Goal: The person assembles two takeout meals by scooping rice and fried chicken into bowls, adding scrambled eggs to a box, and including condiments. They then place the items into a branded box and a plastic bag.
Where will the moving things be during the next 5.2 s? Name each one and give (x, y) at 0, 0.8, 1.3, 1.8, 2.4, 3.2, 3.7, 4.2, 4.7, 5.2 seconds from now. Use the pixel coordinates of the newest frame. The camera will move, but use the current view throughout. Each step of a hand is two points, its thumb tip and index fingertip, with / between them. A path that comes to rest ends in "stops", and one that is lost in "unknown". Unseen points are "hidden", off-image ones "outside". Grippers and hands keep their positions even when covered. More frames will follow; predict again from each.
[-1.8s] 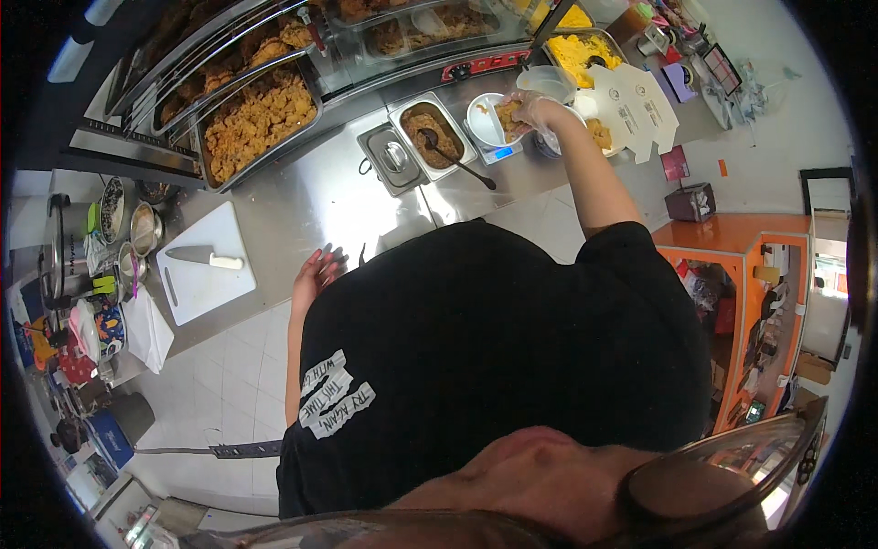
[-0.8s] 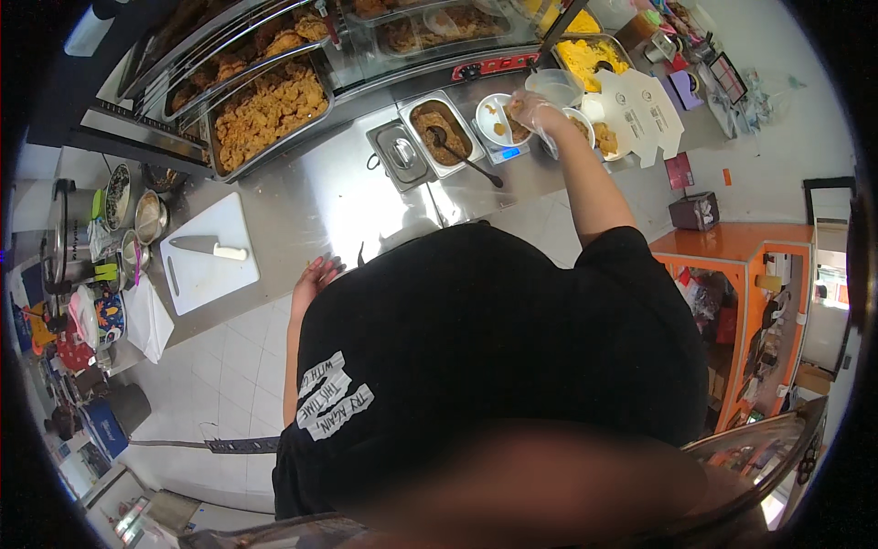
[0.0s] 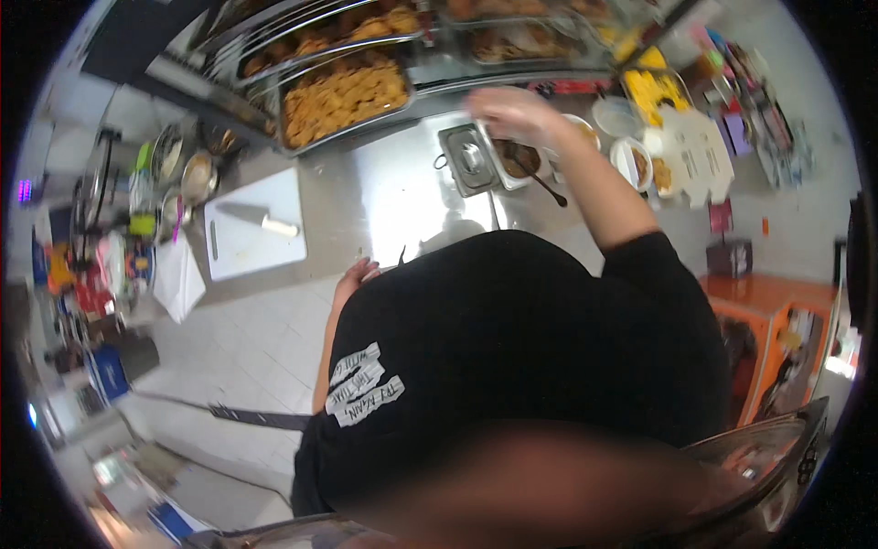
white divided paper bowl with fried chicken: (582, 133) (582, 133) (582, 133) (582, 111) (575, 114) stops
small digital kitchen scale: (569, 168) (569, 168) (569, 168) (569, 168) (561, 156) (559, 184) (558, 167) stops
small steel pan of brown sambal: (516, 155) (516, 155) (516, 155) (516, 155) (516, 155) (516, 155) (506, 144) (474, 158) (377, 153) (355, 160)
steel pan lid: (468, 159) (468, 159) (468, 159) (468, 159) (468, 159) (468, 159) (461, 159) (373, 179) (338, 165) (358, 151)
long black sambal spoon: (536, 180) (536, 180) (536, 180) (536, 180) (536, 180) (536, 180) (533, 173) (515, 163) (405, 127) (414, 129)
steel tray of fried chicken bites: (344, 100) (344, 100) (344, 100) (344, 100) (348, 95) (334, 79) (319, 81) stops
left hand: (357, 267)/(365, 261) (333, 262)/(343, 257) (350, 149)/(361, 142) (332, 140)/(343, 135) (328, 144)/(340, 139) (321, 96)/(331, 93) (455, 182)/(444, 196) (374, 198)/(375, 213) (354, 177)/(362, 189) (378, 161)/(393, 184)
right hand: (468, 109)/(462, 106) (568, 110)/(583, 99) (585, 151)/(593, 152) (585, 131)/(572, 136) (541, 173)/(569, 149) (546, 207)/(552, 189) (521, 171)/(514, 185) (508, 171)/(513, 182) (392, 143)/(395, 149) (441, 46)/(446, 37)

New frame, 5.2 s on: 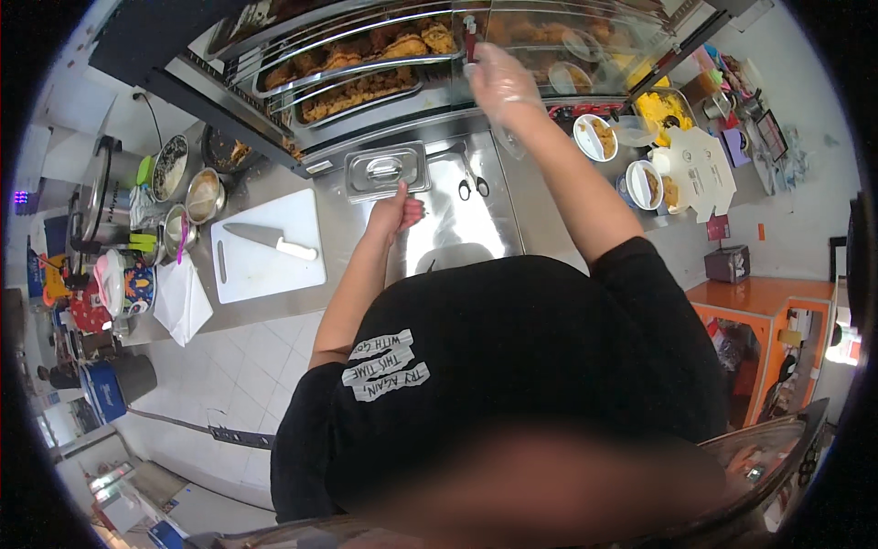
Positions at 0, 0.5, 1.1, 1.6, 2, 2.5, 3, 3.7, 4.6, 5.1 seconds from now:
sliding glass door with red handle: (562, 48) (445, 52) (351, 54) stops
short white order slip: hidden hidden hidden outside outside (475, 167) (594, 175) (607, 173) (611, 175) (594, 178)
left hand: (404, 182)/(418, 206) (408, 227)/(408, 237) (337, 225)/(345, 235) (192, 132)/(191, 145) (184, 159)/(194, 168) (467, 190)/(467, 162) (592, 184)/(596, 164) (610, 187)/(612, 163) (608, 188)/(612, 154) (578, 200)/(576, 172)
right hand: (480, 69)/(483, 60) (349, 97)/(358, 89) (402, 251)/(381, 242) outside outside (495, 205)/(485, 190) (633, 191)/(637, 195) (635, 201)/(638, 208) (620, 209)/(615, 219) (640, 127)/(652, 134)

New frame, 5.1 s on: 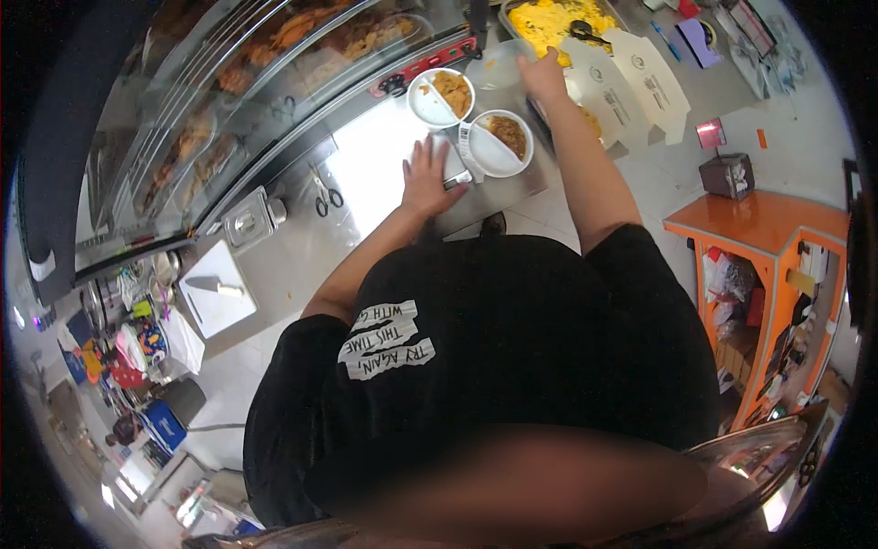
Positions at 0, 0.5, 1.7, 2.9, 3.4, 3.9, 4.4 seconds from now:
clear round plastic lids: (502, 66) (443, 134) (394, 162) hidden hidden hidden hidden
printed order receipt: hidden hidden hidden (809, 303) (809, 303) (805, 303) (808, 330)
left hand: (450, 173)/(440, 141) (382, 173)/(365, 142) (561, 247)/(549, 243) (784, 315)/(784, 313) (797, 299)/(798, 295) (798, 294)/(805, 290) (789, 343)/(791, 340)
right hand: (518, 53)/(546, 52) (496, 142)/(501, 115) (622, 401)/(606, 403) (774, 336)/(782, 335) (793, 311)/(800, 305) (795, 310)/(796, 307) (787, 352)/(788, 351)

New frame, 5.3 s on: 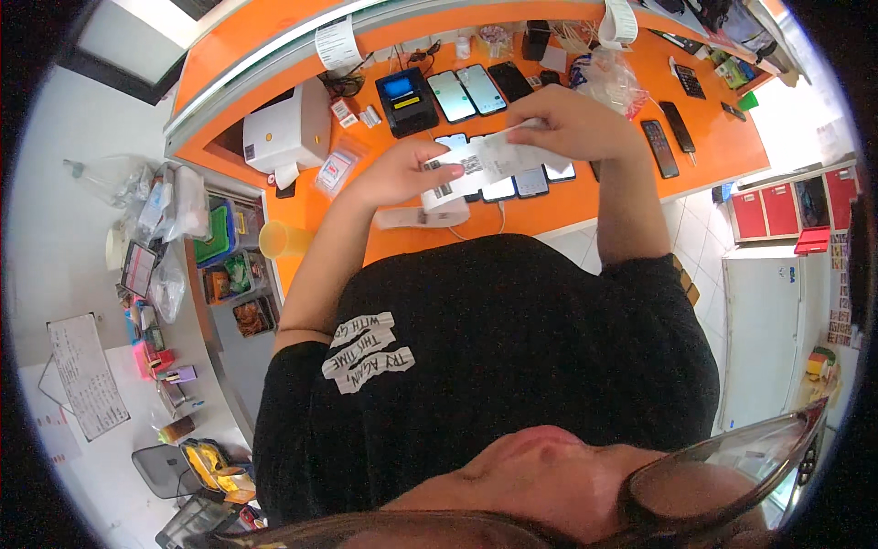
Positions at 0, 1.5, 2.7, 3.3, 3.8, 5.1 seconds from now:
printed order receipt: (425, 210) (407, 146) (412, 168) (410, 174) (415, 209) (445, 186)
printed receipt copy: (494, 155) (384, 39) (374, 25) (376, 34) stops
left hand: (463, 180)/(465, 175) (400, 115)/(406, 122) (421, 161)/(412, 161) (409, 181)/(405, 189) (423, 193)/(417, 200) (422, 208)/(421, 210)
right hand: (508, 143)/(510, 133) outside (397, 33)/(398, 10) (445, 119)/(440, 102) (414, 178)/(419, 190) (496, 125)/(492, 125)

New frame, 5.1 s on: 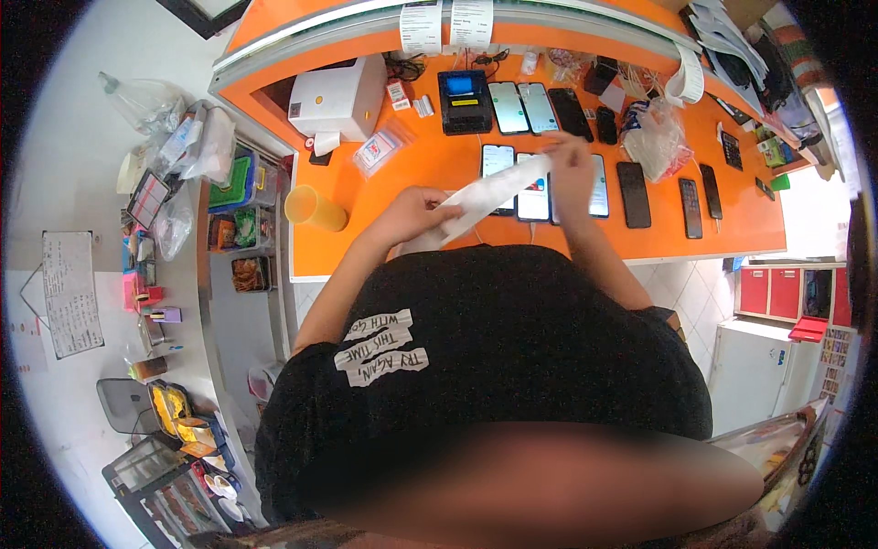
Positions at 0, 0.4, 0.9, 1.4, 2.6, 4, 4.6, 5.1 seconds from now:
printed order receipt: (487, 195) (447, 219) (418, 250) (392, 281) (235, 438) outside outside outside
left hand: (459, 210)/(455, 212) (461, 203)/(473, 204) (413, 253)/(403, 262) (356, 315)/(356, 300) (241, 444)/(234, 434) outside outside outside
right hand: (549, 148)/(546, 147) (455, 228)/(448, 203) (569, 240)/(572, 245) (521, 316)/(525, 311) (276, 297)/(280, 275) outside outside outside

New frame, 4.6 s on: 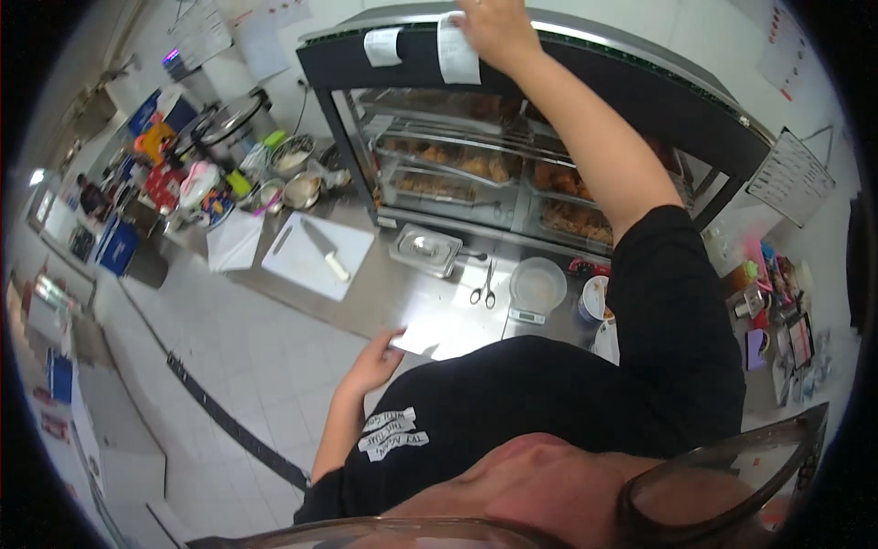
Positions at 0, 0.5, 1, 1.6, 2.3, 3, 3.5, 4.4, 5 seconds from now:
open takeout box with rice and chicken: (660, 359) (660, 359) (660, 359) (660, 359) (625, 368) (671, 361) stops
open takeout box with rice and chicken: (699, 365) (699, 365) (699, 365) (699, 365) (691, 377) (719, 362) stops
white order slip with black header: hidden hidden hidden hidden hidden (694, 347) (728, 336) (729, 306) (687, 283)
left hand: (401, 353)/(402, 328) (394, 329)/(401, 310) (442, 372)/(454, 354) (607, 427)/(609, 418) (617, 346)/(613, 338) (689, 348)/(688, 349) (730, 340)/(718, 323) (727, 321)/(727, 296) (687, 293)/(685, 283)
right hand: (458, 10)/outside (448, 46)/(469, 34) (648, 231)/(645, 164) (676, 440)/(667, 448) (705, 391)/(699, 396) (734, 359)/(728, 358) (732, 345)/(728, 337) (682, 325)/(685, 321) (682, 315)/(681, 313)

